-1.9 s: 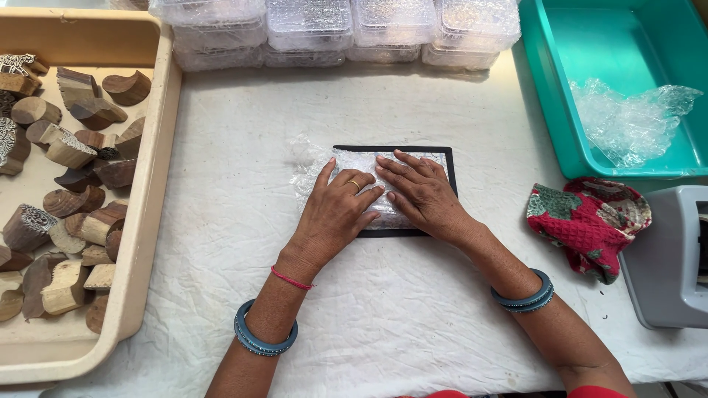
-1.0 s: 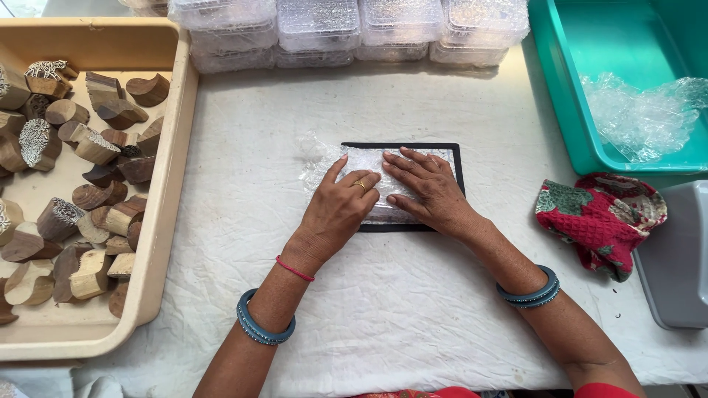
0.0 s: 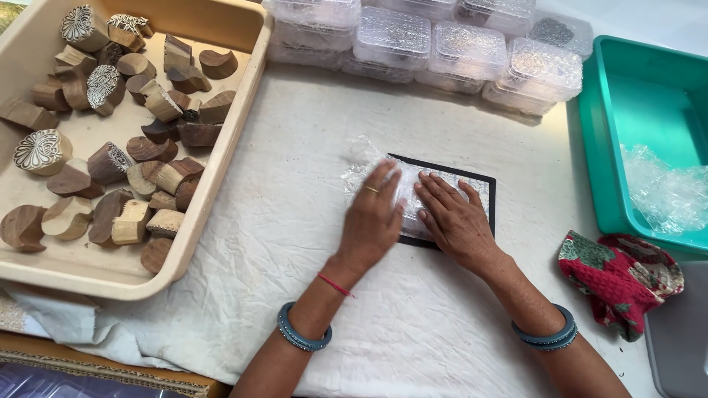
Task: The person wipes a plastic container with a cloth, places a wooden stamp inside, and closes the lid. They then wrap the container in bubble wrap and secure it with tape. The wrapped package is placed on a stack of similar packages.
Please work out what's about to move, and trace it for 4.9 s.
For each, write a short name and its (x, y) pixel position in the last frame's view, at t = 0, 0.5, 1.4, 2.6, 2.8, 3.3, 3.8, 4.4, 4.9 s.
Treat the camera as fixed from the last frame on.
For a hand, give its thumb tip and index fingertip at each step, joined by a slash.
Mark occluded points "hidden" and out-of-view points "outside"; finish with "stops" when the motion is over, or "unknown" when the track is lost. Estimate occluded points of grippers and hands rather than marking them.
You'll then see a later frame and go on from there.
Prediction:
bubble wrap sheet: (407, 196) (411, 199) (408, 202) (408, 204) (410, 204) (416, 204) (419, 206) (431, 211) (433, 212)
left hand: (408, 204)/(401, 170) (375, 206)/(373, 208) (383, 176)/(378, 156) (363, 189)/(378, 186) (381, 187)/(377, 188) (401, 176)/(396, 177) (412, 176)/(408, 180) (422, 183)/(416, 179) (420, 217)/(413, 182)
right hand: (422, 213)/(418, 185) (420, 208)/(413, 181) (422, 211)/(407, 188) (417, 214)/(399, 192) (416, 215)/(398, 192) (424, 212)/(411, 166) (414, 213)/(411, 195) (423, 201)/(423, 180) (432, 196)/(431, 191)

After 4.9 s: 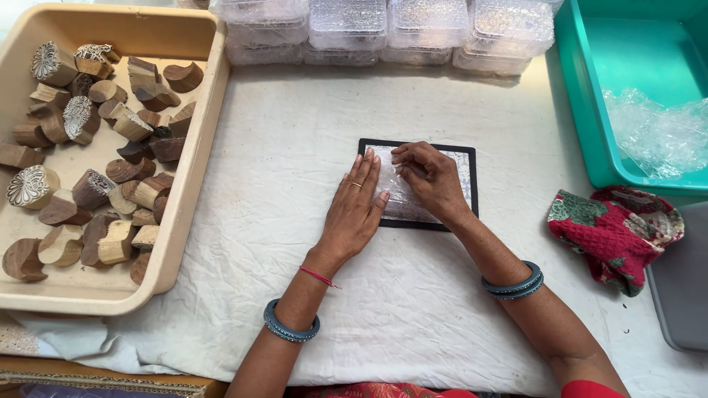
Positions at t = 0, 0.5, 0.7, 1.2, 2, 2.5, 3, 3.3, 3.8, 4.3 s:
left hand: (387, 192)/(377, 158) (403, 188)/(384, 157) (387, 174)/(383, 154) (393, 178)/(385, 153) (357, 164)/(361, 137) (393, 181)/(397, 163) (395, 183)/(399, 165) (396, 186)/(400, 168) (396, 189)/(399, 168) (396, 192)/(397, 168)
right hand: (397, 170)/(395, 165) (413, 173)/(403, 129) (402, 177)/(400, 151) (397, 185)/(395, 170) (400, 186)/(400, 170) (403, 186)/(402, 173) (415, 213)/(418, 178) (400, 203)/(411, 164) (404, 195)/(403, 170) (401, 210)/(403, 165)

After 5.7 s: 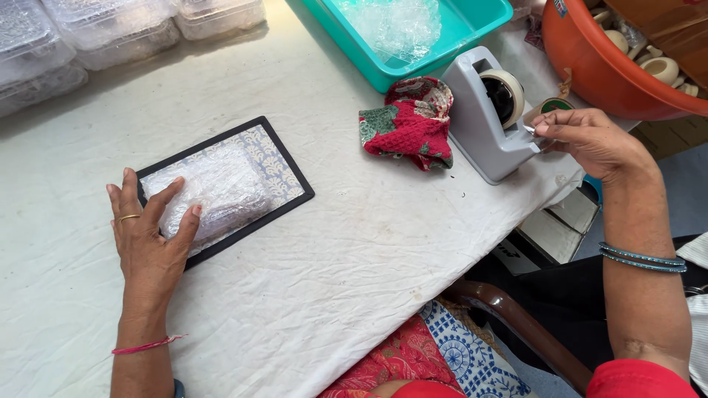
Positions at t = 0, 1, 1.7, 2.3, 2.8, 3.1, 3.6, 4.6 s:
strip of clear tape: (530, 129) (566, 180) (189, 183) (203, 187) (230, 177) hidden hidden hidden
left hand: (205, 210)/(184, 187) (207, 209)/(185, 182) (210, 203)/(189, 178) (216, 201)/(193, 175) (217, 203)/(193, 176) (209, 203)/(180, 173) (210, 202)/(151, 180) (210, 206)/(192, 177)
right hand: (542, 128)/(534, 128) (562, 169)/(567, 178) (185, 184)/(213, 184) (202, 191)/(224, 167) (240, 179)/(259, 130) (278, 170)/(283, 129) (252, 167)/(264, 141) (548, 123)/(540, 126)

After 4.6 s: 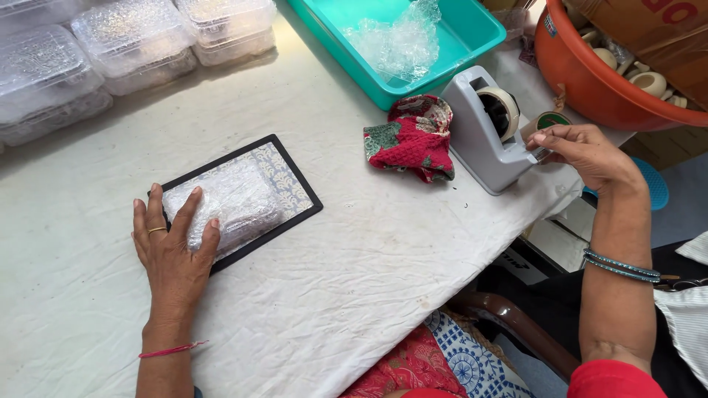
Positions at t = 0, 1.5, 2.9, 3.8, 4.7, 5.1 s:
clear plastic container: (226, 206) (226, 209) (233, 205) (211, 197) (213, 194) (199, 208)
bubble wrap sheet: (226, 206) (226, 209) (233, 205) (211, 197) (213, 194) (199, 208)
strip of clear tape: (527, 139) (383, 145) hidden hidden hidden hidden
left hand: (220, 225)/(204, 198) (223, 220)/(202, 190) (167, 210)/(148, 191) (153, 206)/(133, 183) (138, 216)/(135, 196) (149, 219)/(156, 201)
right hand: (541, 137)/(533, 140) (393, 146)/(392, 140) (272, 158)/(289, 150) (250, 194)/(232, 139) (257, 215)/(225, 139) (242, 190)/(233, 145)

